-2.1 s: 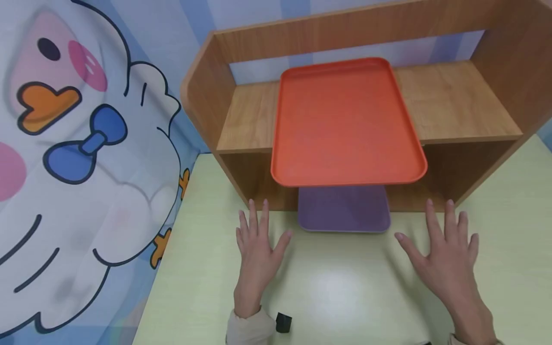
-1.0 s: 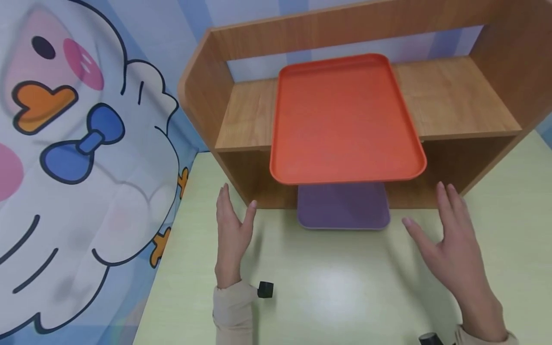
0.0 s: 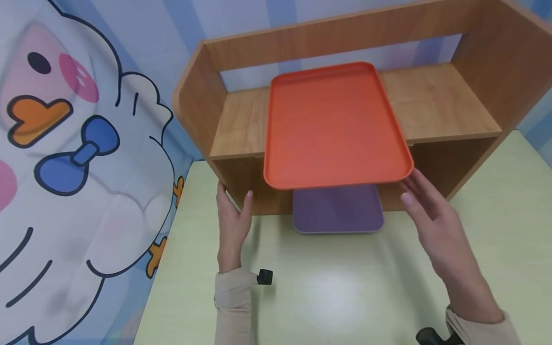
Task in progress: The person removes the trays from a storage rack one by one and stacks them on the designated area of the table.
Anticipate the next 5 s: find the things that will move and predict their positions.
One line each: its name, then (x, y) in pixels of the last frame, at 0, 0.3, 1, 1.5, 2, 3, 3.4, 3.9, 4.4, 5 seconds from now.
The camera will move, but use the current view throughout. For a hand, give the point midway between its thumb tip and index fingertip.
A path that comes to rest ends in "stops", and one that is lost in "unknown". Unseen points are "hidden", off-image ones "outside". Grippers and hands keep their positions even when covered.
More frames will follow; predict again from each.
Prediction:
orange plastic tray: (332, 122) (332, 122) (333, 121) (333, 121) (333, 120) (333, 121) (334, 121) (336, 125) (340, 131) (345, 141)
left hand: (239, 182) (237, 180) (233, 178) (230, 179) stops
right hand: (395, 181) (381, 180) (357, 172) (355, 170) (355, 170) (351, 169) (353, 169) (361, 173) (379, 180) (395, 184)

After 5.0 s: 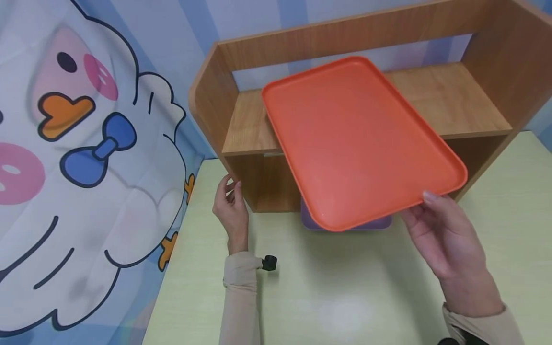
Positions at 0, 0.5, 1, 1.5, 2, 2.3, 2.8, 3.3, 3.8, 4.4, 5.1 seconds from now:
orange plastic tray: (354, 139) (357, 152) (358, 175) (351, 205) (350, 234) (355, 246) (364, 261) (374, 273) (370, 279) (361, 283) (358, 285)
right hand: (405, 180) (422, 187) (429, 197) (426, 210) (427, 226) (430, 235) (435, 245) (437, 251) (431, 256) (417, 257) (412, 258)

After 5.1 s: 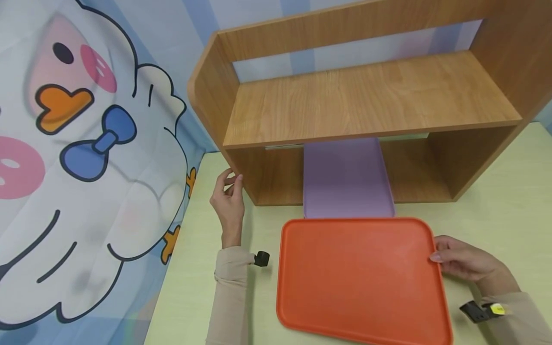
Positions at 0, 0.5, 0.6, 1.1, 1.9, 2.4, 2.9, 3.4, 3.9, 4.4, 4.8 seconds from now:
orange plastic tray: (361, 279) (360, 281) (359, 281) (354, 282) (350, 283) stops
right hand: (415, 252) (411, 252) (410, 252) (406, 250) (399, 254) (399, 254) (399, 252) (399, 252) (398, 247) (407, 226) (409, 212)

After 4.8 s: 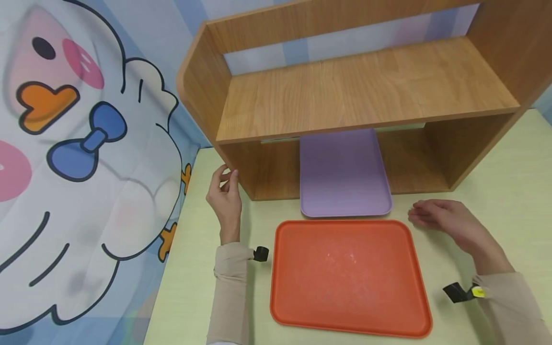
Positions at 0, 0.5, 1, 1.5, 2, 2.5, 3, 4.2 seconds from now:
purple plastic tray: (343, 172) (343, 172) (343, 172) (344, 172) (343, 172) (345, 172) (348, 176) (347, 199)
right hand: (406, 203) (394, 201) (384, 198) (380, 200) (381, 200) (383, 200) (387, 202) (400, 211)

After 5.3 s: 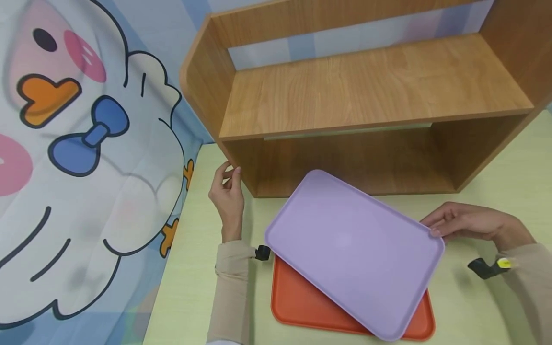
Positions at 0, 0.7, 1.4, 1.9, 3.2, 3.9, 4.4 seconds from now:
purple plastic tray: (354, 251) (360, 257) (360, 272) (356, 274) (351, 273) stops
right hand: (413, 228) (416, 228) (410, 231) (399, 227) (388, 217) stops

